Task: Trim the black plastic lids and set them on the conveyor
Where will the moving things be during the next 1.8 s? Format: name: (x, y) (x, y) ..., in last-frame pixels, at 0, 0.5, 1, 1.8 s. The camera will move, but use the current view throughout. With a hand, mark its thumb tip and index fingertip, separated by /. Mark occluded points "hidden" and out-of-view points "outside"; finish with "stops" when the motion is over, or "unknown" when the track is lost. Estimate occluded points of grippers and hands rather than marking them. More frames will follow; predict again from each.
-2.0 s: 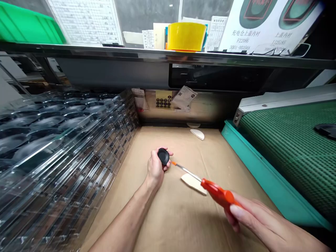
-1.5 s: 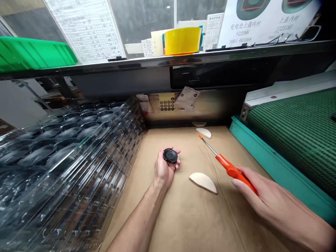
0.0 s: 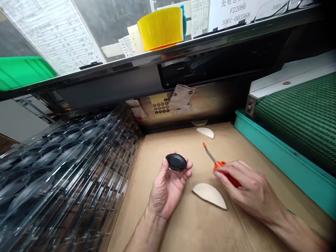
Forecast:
black oval plastic lid: (176, 162) (171, 162) (166, 161) (168, 164)
left hand: (167, 158)/(176, 154) (161, 156)/(173, 159) (156, 159)/(171, 163) (158, 162)/(174, 167)
right hand: (220, 174)/(217, 173) (219, 177)/(217, 178) (219, 178)/(217, 179) (215, 181)/(214, 180)

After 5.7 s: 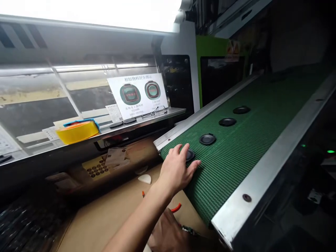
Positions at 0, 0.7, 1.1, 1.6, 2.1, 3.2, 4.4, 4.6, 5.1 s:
black oval plastic lid: (189, 155) (111, 226) (112, 242) (121, 248) (114, 246) outside outside outside outside
half-moon wooden scraper: hidden outside (135, 251) (137, 237) (140, 229) outside (129, 244) (127, 247) outside
left hand: (196, 161)/(189, 147) (101, 215)/(120, 210) (106, 235)/(119, 229) (127, 251)/(120, 230) (103, 239)/(119, 226) (108, 242)/(127, 237) (115, 242)/(133, 249) (117, 241)/outside (119, 241)/(131, 248)
right hand: (146, 229)/(149, 229) outside outside/(133, 241) (137, 245)/(133, 228) (141, 234)/(136, 220) outside/(123, 249) (133, 248)/(129, 230) outside/(127, 235) outside/(122, 246)

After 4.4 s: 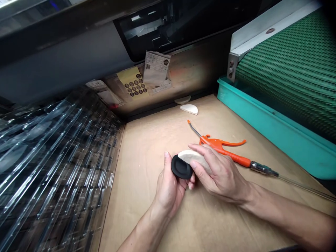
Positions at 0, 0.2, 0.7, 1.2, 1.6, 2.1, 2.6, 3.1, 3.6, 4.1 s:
black oval plastic lid: (182, 167) (183, 170) (181, 172) (181, 164) (179, 165) (178, 161) (179, 164) stops
half-moon wooden scraper: (194, 159) (191, 161) (188, 168) (188, 174) (192, 174) (201, 157) (198, 167) (197, 164) (198, 167) (198, 173)
left hand: (170, 152)/(191, 162) (172, 152)/(190, 166) (173, 153)/(187, 161) (173, 153)/(185, 156) (171, 153)/(185, 156) (170, 151)/(179, 151) (169, 152)/(183, 154) stops
right hand: (195, 163)/(189, 147) (192, 165)/(185, 150) (191, 171)/(182, 158) (191, 177)/(181, 164) (196, 176)/(184, 166) (202, 158)/(194, 147) (198, 169)/(187, 159) (199, 166)/(187, 157) (198, 170)/(187, 159) (199, 175)/(186, 165)

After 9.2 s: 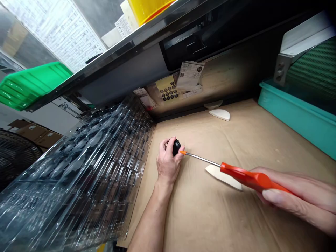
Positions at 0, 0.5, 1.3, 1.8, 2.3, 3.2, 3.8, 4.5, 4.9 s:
black oval plastic lid: (175, 146) (167, 139) (176, 149) (179, 152) (181, 157) (185, 146) (185, 146) (184, 146) (188, 147)
orange air blow gun: hidden (248, 151) (244, 152) (239, 147) stops
left hand: (183, 147)/(177, 137) (173, 144)/(167, 135) (163, 142)/(179, 138) (166, 143)/(183, 139) (167, 147)/(186, 142) (184, 149)/(177, 139) (187, 151)/(177, 141) (194, 156)/(177, 144) (197, 158)/(181, 146)

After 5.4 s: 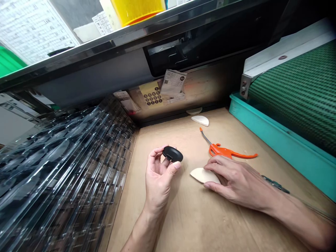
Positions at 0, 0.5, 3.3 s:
half-moon wooden scraper: (205, 176) (211, 166) hidden
right hand: (209, 181)/(207, 173) (212, 172)/(206, 163) unknown

